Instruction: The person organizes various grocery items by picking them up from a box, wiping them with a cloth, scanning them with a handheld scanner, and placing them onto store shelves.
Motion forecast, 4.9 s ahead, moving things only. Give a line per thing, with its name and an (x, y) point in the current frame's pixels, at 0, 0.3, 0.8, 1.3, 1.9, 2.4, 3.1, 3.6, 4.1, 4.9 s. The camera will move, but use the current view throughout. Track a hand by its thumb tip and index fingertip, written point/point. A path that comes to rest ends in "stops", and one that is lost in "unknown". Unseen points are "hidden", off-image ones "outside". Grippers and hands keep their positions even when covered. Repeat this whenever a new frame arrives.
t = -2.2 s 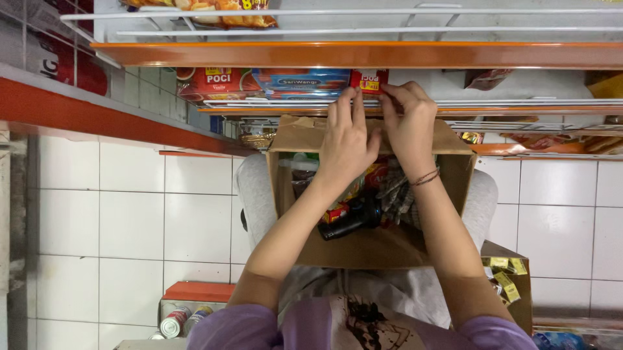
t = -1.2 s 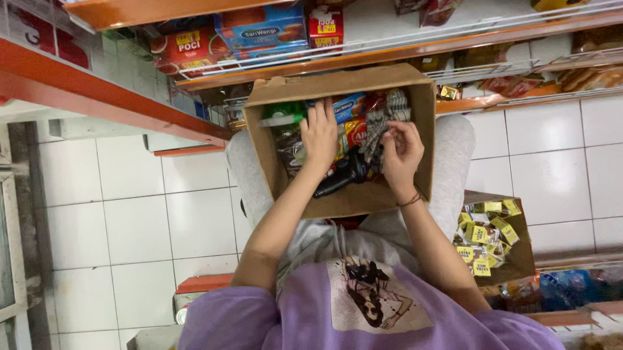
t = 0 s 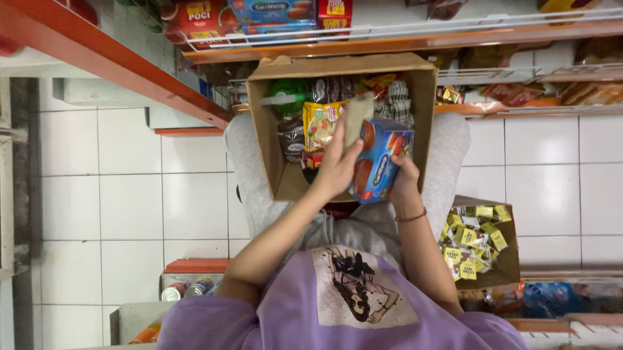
blue SariWangi tea box: (382, 161) (381, 149) (395, 126) (366, 162) (407, 123) (374, 157) (399, 153) (383, 155) (476, 132) (474, 147)
olive green cloth: (357, 117) (375, 96) (386, 168) (331, 137) (375, 172) (346, 126) (339, 144) (364, 108) (356, 121) (328, 122)
checkered cloth: (395, 103) (395, 103) (395, 103) (395, 103) (395, 103) (395, 103) (395, 103) (395, 103) (395, 103) (417, 113)
left hand: (359, 141)/(349, 114) (366, 133)/(370, 101) (360, 184)/(384, 178) (329, 157)/(322, 123) (359, 190)/(378, 179) (359, 147)/(348, 104) (333, 154)/(333, 133) (367, 146)/(374, 117) (349, 148)/(361, 133) (396, 146)/(398, 105)
right hand: (396, 156)/(385, 132) (374, 144)/(379, 126) (411, 124)/(385, 119) (396, 136)/(363, 128) (436, 127)/(406, 109) (401, 140)/(383, 125) (442, 141)/(401, 121) (384, 139)/(380, 120) (512, 134)/(491, 110) (477, 148)/(506, 117)

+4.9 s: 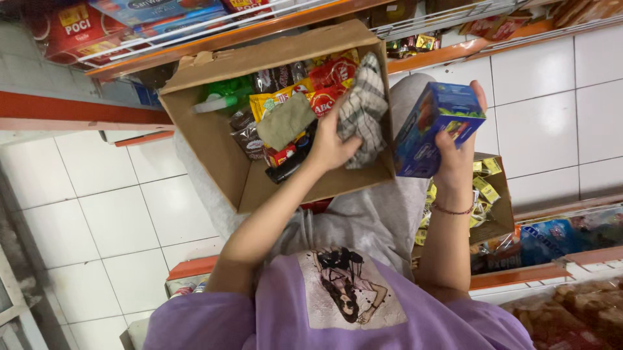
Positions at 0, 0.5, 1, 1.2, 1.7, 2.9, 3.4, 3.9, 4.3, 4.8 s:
blue SariWangi tea box: (438, 128) (411, 88) (365, 159) (362, 159) (343, 149) (372, 104) (367, 112) (391, 121) (373, 123) (359, 117)
checkered cloth: (362, 110) (377, 163) (271, 175) (301, 123) (221, 169) (237, 157) (272, 169) (306, 104) (290, 107) (290, 107)
left hand: (358, 134)/(351, 88) (387, 197)/(401, 157) (343, 157)/(338, 98) (329, 139)/(326, 97) (307, 121)/(307, 116) (341, 157)/(318, 103) (330, 164)/(315, 144) (338, 125)/(318, 80) (316, 165)/(313, 137) (311, 179)/(294, 163)
right hand: (439, 134)/(469, 86) (415, 134)/(397, 106) (381, 151)/(359, 134) (394, 140)/(366, 113) (310, 177)/(340, 105) (366, 121)/(381, 92) (395, 94)/(355, 89) (426, 101)/(369, 100) (404, 114)/(367, 104) (389, 99)/(355, 104)

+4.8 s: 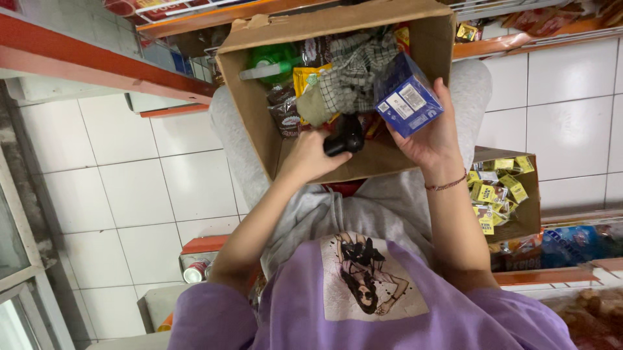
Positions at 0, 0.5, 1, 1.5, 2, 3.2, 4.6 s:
blue SariWangi tea box: (407, 95) (387, 98) (384, 97) (398, 96) (384, 108) (290, 66) outside
black handheld barcode scanner: (344, 137) (349, 148) (346, 153) (318, 106) (331, 134) stops
left hand: (347, 157)/(330, 141) (356, 178)/(347, 156) (352, 183)/(344, 159) (325, 136)/(306, 108) (326, 146)/(322, 118) (244, 113)/(218, 76) outside
right hand: (441, 78)/(403, 81) (416, 75)/(382, 82) (413, 74)/(381, 80) (426, 81)/(407, 80) (391, 119)/(404, 85) (322, 107)/(334, 48) outside

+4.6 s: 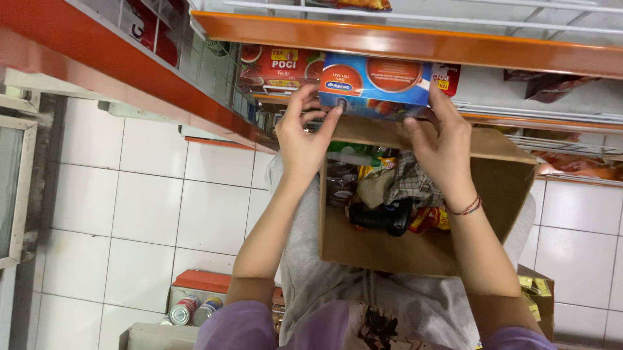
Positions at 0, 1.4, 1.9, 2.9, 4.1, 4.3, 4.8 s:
blue SariWangi tea box: (375, 86) (402, 82) (398, 79) (387, 80) (383, 73) (388, 74) (405, 99)
left hand: (337, 109)/(317, 84) (357, 98)/(344, 68) (349, 94)/(340, 71) (347, 102)/(328, 76) (355, 100)/(338, 86) (357, 106)/(341, 83) (353, 128)/(349, 114)
right hand: (408, 120)/(427, 76) (432, 95)/(451, 64) (425, 93)/(441, 70) (414, 89)/(433, 85) (417, 96)/(434, 70) (417, 98)/(442, 65) (441, 125)/(469, 91)

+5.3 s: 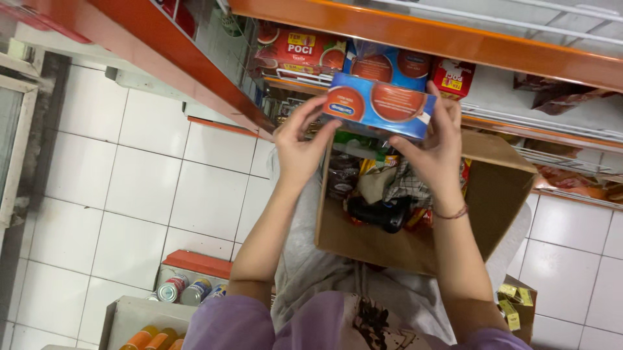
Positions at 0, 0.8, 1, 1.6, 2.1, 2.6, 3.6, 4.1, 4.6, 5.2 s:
blue SariWangi tea box: (380, 107) (290, 48) (290, 47) (296, 45) (301, 52) stops
olive green cloth: (376, 184) (376, 184) (376, 184) (376, 184) (376, 184) (376, 184) (393, 175) (390, 197) (388, 183) (446, 220)
checkered cloth: (411, 183) (411, 183) (411, 183) (411, 183) (411, 183) (411, 183) (438, 216) (427, 220) stops
red ABC sweet soy sauce pouch: hidden hidden hidden hidden hidden hidden (443, 192) (443, 192) (467, 197) (457, 193)
left hand: (337, 121)/(324, 95) (254, 65)/(232, 47) (255, 68)/(233, 46) (266, 78)/(238, 48) (344, 166)/(345, 156) (390, 204)/(385, 180) (402, 192)/(407, 172) (389, 210)/(399, 196) (408, 201)/(405, 174) (462, 258)/(494, 244)
right hand: (387, 139)/(419, 88) (322, 68)/(330, 61) (322, 65)/(328, 57) (330, 62)/(335, 65) (406, 126)/(406, 125) (456, 200)/(453, 199) (379, 221)/(384, 202) (440, 186)/(454, 171) (468, 194)/(471, 207) (485, 239)/(458, 210)

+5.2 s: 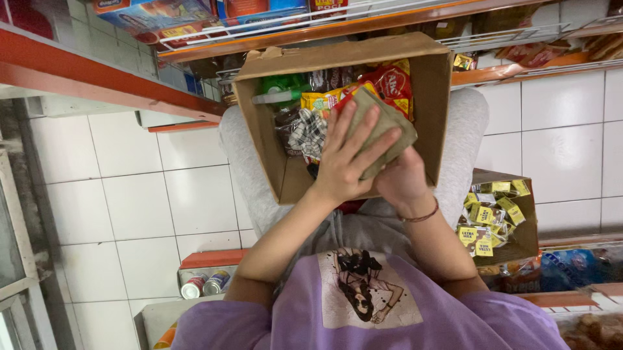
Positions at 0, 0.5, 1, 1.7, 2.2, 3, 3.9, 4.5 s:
olive green cloth: (382, 131) (333, 144) (360, 144) (370, 80) (381, 147) (378, 98) hidden hidden
checkered cloth: (309, 133) (309, 133) (309, 133) (309, 133) (309, 133) (328, 133) (380, 131) (370, 174)
red ABC sweet soy sauce pouch: (356, 94) (416, 111) (397, 112) (392, 121) (407, 104) (463, 116) (413, 118) (405, 115)
left hand: (383, 156)/(395, 128) (337, 155)/(330, 118) (358, 153)/(368, 140) (376, 108)/(365, 69) (372, 163)/(400, 150) (371, 136)/(374, 92) (384, 170)/(381, 128) (371, 187)/(377, 169)
right hand: (398, 128)/(369, 112) (483, 100)/(432, 74) (412, 124)/(383, 97) (418, 116)/(379, 91) (453, 96)/(416, 67) (493, 113)/(477, 94) (407, 128)/(378, 109) (457, 111)/(421, 80)

